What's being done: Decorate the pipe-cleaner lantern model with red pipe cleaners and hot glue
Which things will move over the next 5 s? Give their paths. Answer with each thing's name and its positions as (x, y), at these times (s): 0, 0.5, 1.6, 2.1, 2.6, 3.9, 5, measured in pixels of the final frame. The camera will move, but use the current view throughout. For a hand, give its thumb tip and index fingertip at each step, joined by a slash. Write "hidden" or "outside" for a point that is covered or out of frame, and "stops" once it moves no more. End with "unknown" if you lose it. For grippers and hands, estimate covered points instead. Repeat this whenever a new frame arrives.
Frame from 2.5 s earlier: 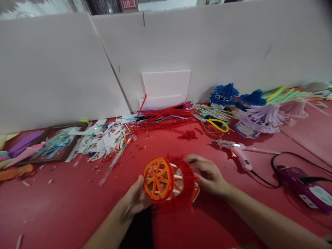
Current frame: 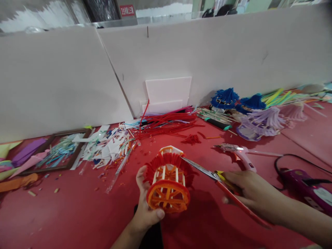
red and orange pipe-cleaner lantern: (169, 180) (169, 181) (164, 171) (164, 184) (161, 189) (180, 172) (176, 171)
scissors with red and yellow handles: (222, 181) (220, 179) (207, 128) (212, 131) stops
left hand: (160, 211)/(144, 167) (159, 214)/(142, 167) (144, 147)/(154, 150) (148, 150)/(157, 153) unknown
right hand: (218, 199)/(232, 194) (212, 192)/(230, 192) (201, 129)/(202, 127) (178, 198)/(177, 193) (171, 189)/(179, 189) (191, 190)/(190, 155) (185, 179)/(180, 156)

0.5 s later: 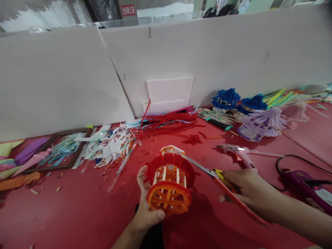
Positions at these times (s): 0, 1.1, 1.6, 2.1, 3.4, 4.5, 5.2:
red and orange pipe-cleaner lantern: (170, 180) (165, 170) (166, 184) (163, 189) (181, 172) stops
scissors with red and yellow handles: (220, 178) (208, 128) (213, 131) stops
left hand: (160, 212)/(143, 167) (145, 146)/(155, 149) (150, 149)/(158, 152) unknown
right hand: (213, 192)/(231, 192) (202, 129)/(203, 127) (181, 197)/(179, 192) (173, 188)/(180, 188) (193, 190)/(191, 155) (186, 178)/(181, 156) (202, 162)/(197, 163)

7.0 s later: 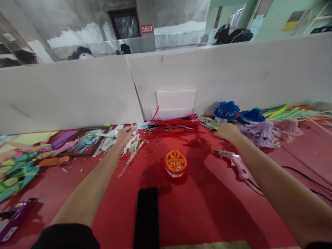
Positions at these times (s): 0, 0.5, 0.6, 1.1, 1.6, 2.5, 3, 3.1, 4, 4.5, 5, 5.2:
scissors with red and yellow handles: (212, 152) (212, 166) (212, 170) (208, 174) (212, 167) (213, 170) (206, 175) (206, 175) (204, 172) (205, 171) (208, 167) (208, 165)
thin wooden stick: hidden (162, 147) (165, 149) (170, 152) (179, 146) (177, 149) (169, 155) (169, 155) (171, 154) (172, 154) (177, 150) (178, 149)
left hand: (137, 132)/(135, 130) (159, 152)/(166, 150) (162, 154)/(169, 151) (163, 160)/(167, 156) (158, 204)/(153, 177) (155, 196)/(152, 174) (170, 161)/(169, 160) (170, 160)/(170, 160) (170, 162)/(168, 159) (169, 161)/(169, 162) (153, 162)/(154, 157) (153, 182)/(146, 164)

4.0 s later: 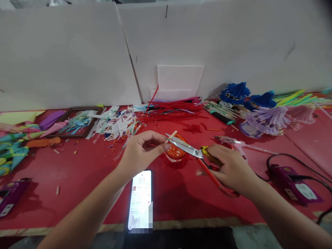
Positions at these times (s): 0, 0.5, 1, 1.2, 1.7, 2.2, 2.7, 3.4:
scissors with red and yellow handles: (206, 158) (207, 156) (211, 153) (212, 151) (212, 152) (211, 154) (206, 163) (210, 163)
thin wooden stick: (170, 138) (172, 137) (177, 133) (179, 132) (178, 134) (177, 137) (173, 137) (179, 133)
left hand: (169, 147)/(167, 143) (169, 146)/(169, 147) (149, 146)/(150, 141) (150, 165)/(142, 148) (153, 186)/(153, 163) (154, 182)/(155, 160) (167, 146)/(166, 142) (163, 131)/(165, 129)
right hand: (196, 167)/(215, 166) (196, 167)/(209, 162) (200, 162)/(222, 162) (202, 159)/(223, 160) (201, 161)/(221, 161) (200, 163)/(220, 162) (196, 173)/(212, 173) (209, 152)/(223, 185)

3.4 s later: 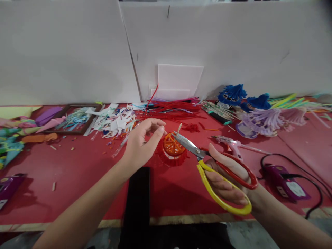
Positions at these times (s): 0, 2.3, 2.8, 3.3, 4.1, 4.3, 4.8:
scissors with red and yellow handles: (206, 160) (209, 160) (205, 162) (202, 163) (195, 165) stops
thin wooden stick: (178, 131) (177, 131) (178, 131) (179, 132) (172, 135) (172, 135) (174, 138)
left hand: (162, 128)/(164, 126) (152, 124)/(162, 136) (153, 124)/(164, 134) (165, 132)/(169, 142) (169, 143)/(165, 144) (167, 144)/(165, 145) (168, 144)/(169, 147)
right hand: (206, 150)/(218, 181) (212, 143)/(222, 184) unknown

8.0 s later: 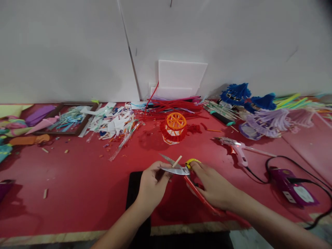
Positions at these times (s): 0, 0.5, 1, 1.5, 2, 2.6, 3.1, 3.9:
scissors with red and yellow handles: (191, 174) (197, 174) (200, 178) (198, 177) stops
thin wooden stick: (175, 164) (181, 160) (183, 164) (183, 165) (184, 168) stops
left hand: (172, 170)/(172, 171) (174, 167)/(173, 171) (165, 166)/(170, 171) (177, 173)/(178, 175) (174, 176)/(180, 179) (174, 177)/(180, 178) (174, 181)/(184, 183) (171, 179)/(180, 176)
right hand: (188, 181)/(187, 174) (192, 183)/(194, 182) (195, 186)/(199, 186) (195, 184)/(196, 175) (196, 186)/(194, 172) (195, 185)/(193, 172) (198, 186)/(196, 176) (198, 187)/(195, 173)

